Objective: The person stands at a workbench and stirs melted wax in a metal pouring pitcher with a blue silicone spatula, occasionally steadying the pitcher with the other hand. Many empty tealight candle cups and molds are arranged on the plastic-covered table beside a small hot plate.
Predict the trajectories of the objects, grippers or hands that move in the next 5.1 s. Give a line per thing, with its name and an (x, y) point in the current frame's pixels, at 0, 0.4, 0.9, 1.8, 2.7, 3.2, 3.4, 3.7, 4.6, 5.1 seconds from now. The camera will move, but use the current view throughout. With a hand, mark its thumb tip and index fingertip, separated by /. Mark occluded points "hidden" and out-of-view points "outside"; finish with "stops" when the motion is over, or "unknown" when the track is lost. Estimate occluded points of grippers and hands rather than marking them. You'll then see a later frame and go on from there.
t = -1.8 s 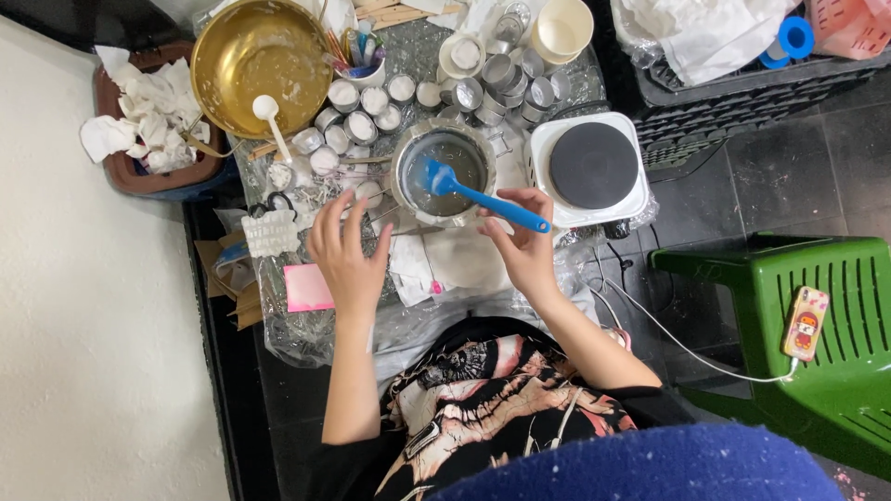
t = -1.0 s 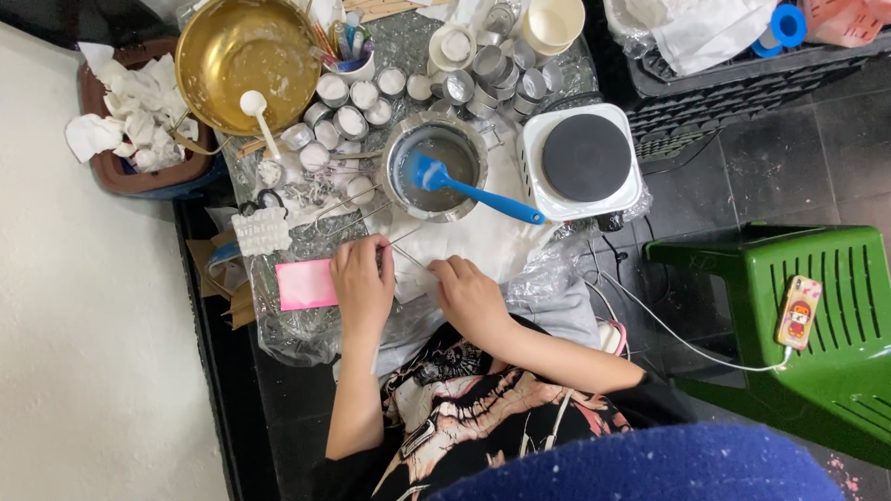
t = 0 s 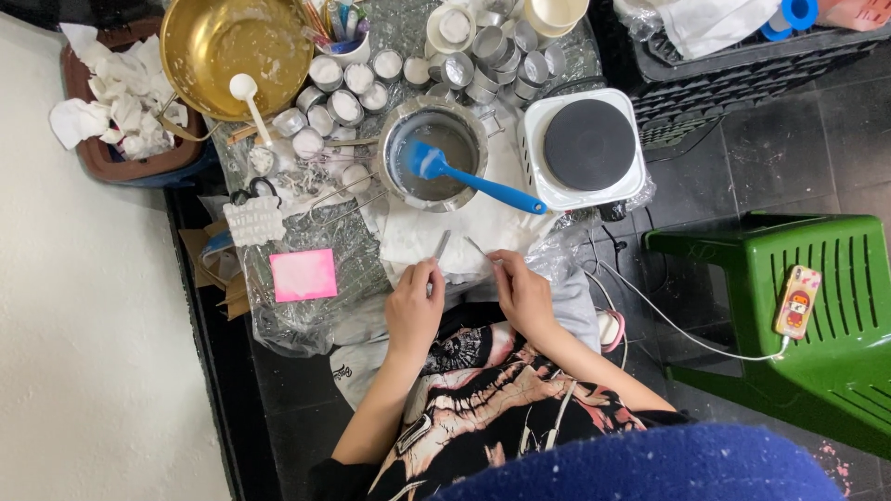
flat metal scraper: (439, 250) (443, 254) (449, 255) (447, 257) (413, 187) (411, 189) (410, 188) (407, 192) (390, 200) (280, 255)
thin metal pick tool: (483, 253) (485, 253) (485, 253) (485, 255) (486, 254) (450, 185) (437, 197) (450, 183) (450, 192) (469, 193)
left hand: (436, 270)/(432, 265) (441, 273)/(437, 267) (446, 273)/(444, 270) (446, 276)/(442, 276) (408, 199)/(401, 195) (401, 203)/(394, 201) (400, 206)/(394, 202) (395, 210)/(393, 203) (379, 220)/(378, 215) (290, 259)/(285, 258)
right hand: (497, 267)/(496, 255) (498, 265)/(498, 253) (498, 264)/(498, 253) (498, 266)/(498, 255) (500, 265)/(499, 253) (455, 202)/(458, 190) (448, 210)/(450, 198) (456, 200)/(460, 192) (461, 203)/(464, 195) (482, 210)/(482, 202)

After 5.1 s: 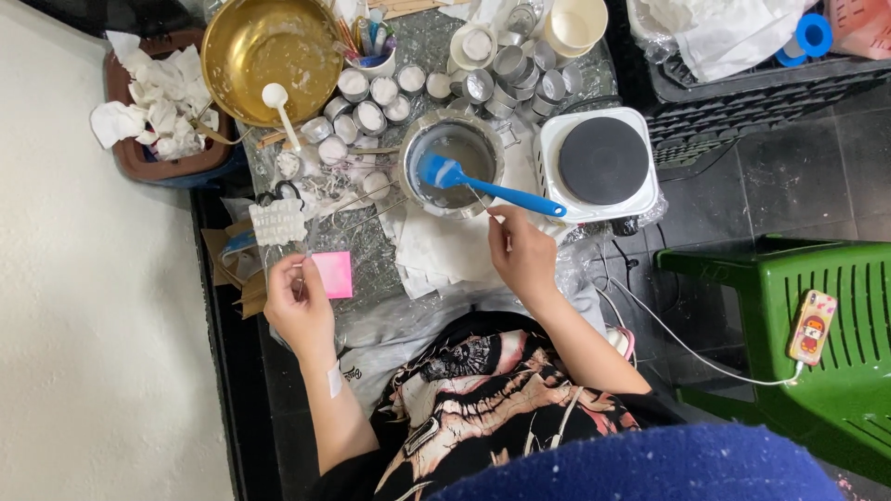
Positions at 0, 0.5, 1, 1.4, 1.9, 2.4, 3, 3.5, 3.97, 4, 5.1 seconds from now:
flat metal scraper: (302, 256) (343, 272) (379, 251) stops
thin metal pick tool: (484, 206) (483, 207) (478, 218) (476, 220) (475, 221) (473, 221) (474, 219) (473, 219) (475, 218) (475, 219) (474, 229)
left hand: (310, 261)/(306, 260) (349, 262)/(345, 261) (398, 257)/(394, 242) (396, 254)/(394, 247) (336, 222)/(323, 213) (330, 215)/(327, 214) (369, 216)/(348, 199) (356, 207)/(344, 205) (334, 211)/(331, 202) (343, 209)/(339, 198) (432, 203)/(422, 202)
right hand: (496, 222)/(497, 214) (495, 225)/(495, 216) (489, 231)/(490, 221) (488, 233)/(488, 222) (487, 234)/(487, 224) (487, 234)/(487, 223) (487, 234)/(487, 223) (489, 233)/(488, 223) (489, 233)/(488, 224) (489, 233)/(487, 224) (489, 245)/(482, 227)

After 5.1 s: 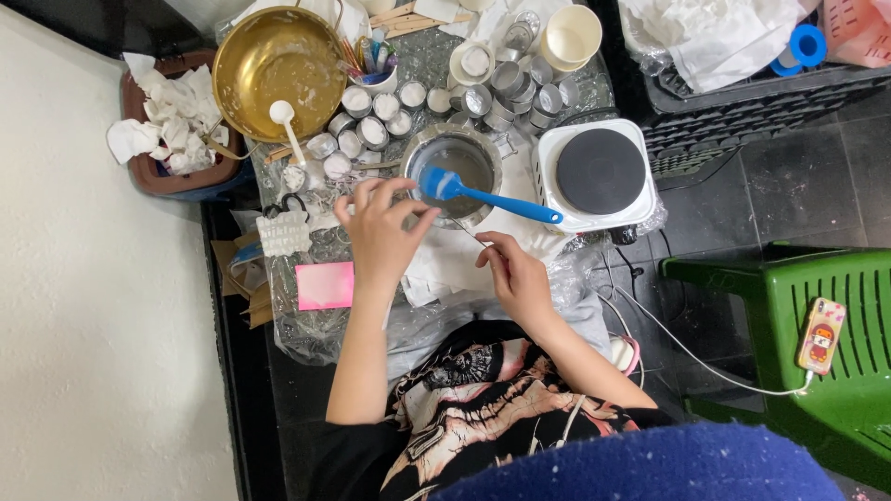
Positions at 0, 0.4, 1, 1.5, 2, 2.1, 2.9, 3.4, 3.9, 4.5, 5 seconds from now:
metal wax melting pot: (451, 175) (451, 175) (449, 181) (446, 188) (443, 189) (443, 190) (445, 193) (444, 195) (444, 197) (447, 199) (454, 202)
blue silicone spatula: (489, 199) (489, 199) (492, 168) (486, 168) (479, 168) (478, 166) (477, 167) (477, 169) (481, 170) (483, 172) (496, 185)
thin metal pick tool: (475, 237) (480, 235) (495, 218) (495, 218) (483, 232) (483, 232) (476, 235) (493, 208) (490, 217) (467, 233) (468, 217)
left hand: (433, 212)/(423, 211) (409, 202)/(399, 189) (446, 267)/(436, 243) (458, 267)/(444, 260) (460, 266)/(446, 262) (461, 267)/(447, 263) (464, 267)/(449, 263) (466, 270)/(451, 267) (466, 271)/(451, 268) (469, 274)/(453, 271) (464, 284)/(442, 262)
right hand: (490, 253)/(482, 235) (496, 251)/(488, 234) (509, 234)/(503, 221) (509, 233)/(501, 222) (496, 244)/(489, 232) (496, 245)/(489, 232) (488, 248)/(481, 234) (504, 221)/(498, 211) (500, 228)/(494, 221) (478, 239)/(472, 233) (493, 231)/(473, 217)

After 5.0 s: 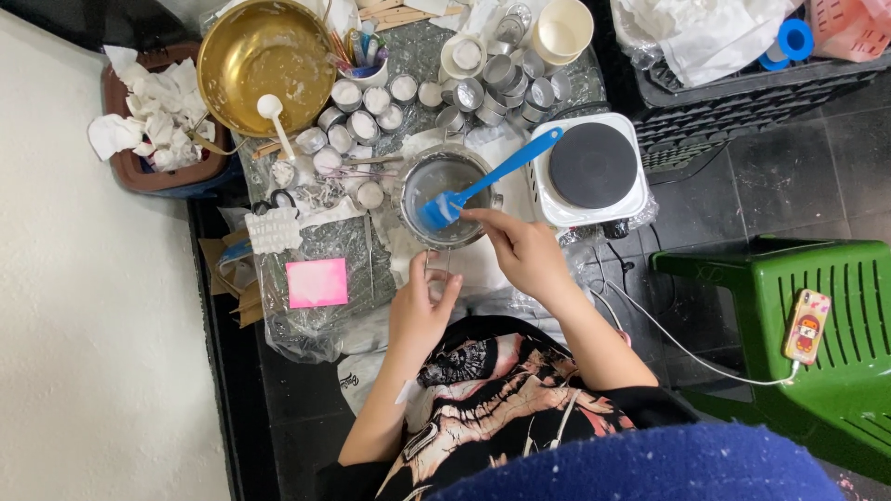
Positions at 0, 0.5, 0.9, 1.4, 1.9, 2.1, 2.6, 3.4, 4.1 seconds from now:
thin metal pick tool: (462, 212) (468, 211) (475, 210) (504, 208) (500, 186) (500, 197) (496, 180) (497, 197) (483, 226)
left hand: (459, 280)/(436, 257) (454, 259)/(430, 223) (469, 259)/(448, 219) (465, 277)/(468, 271) (474, 267)/(478, 267) (474, 267)/(478, 267) (472, 266)/(476, 266) (478, 266)/(481, 264) (480, 267)/(485, 263)
right hand: (487, 226)/(467, 211) (487, 224)/(472, 202) (494, 222)/(482, 203) (505, 209)/(510, 205) (508, 192)/(511, 192) (506, 197)/(512, 198) (505, 184)/(506, 180) (518, 205)/(511, 202) (500, 225)/(499, 224)

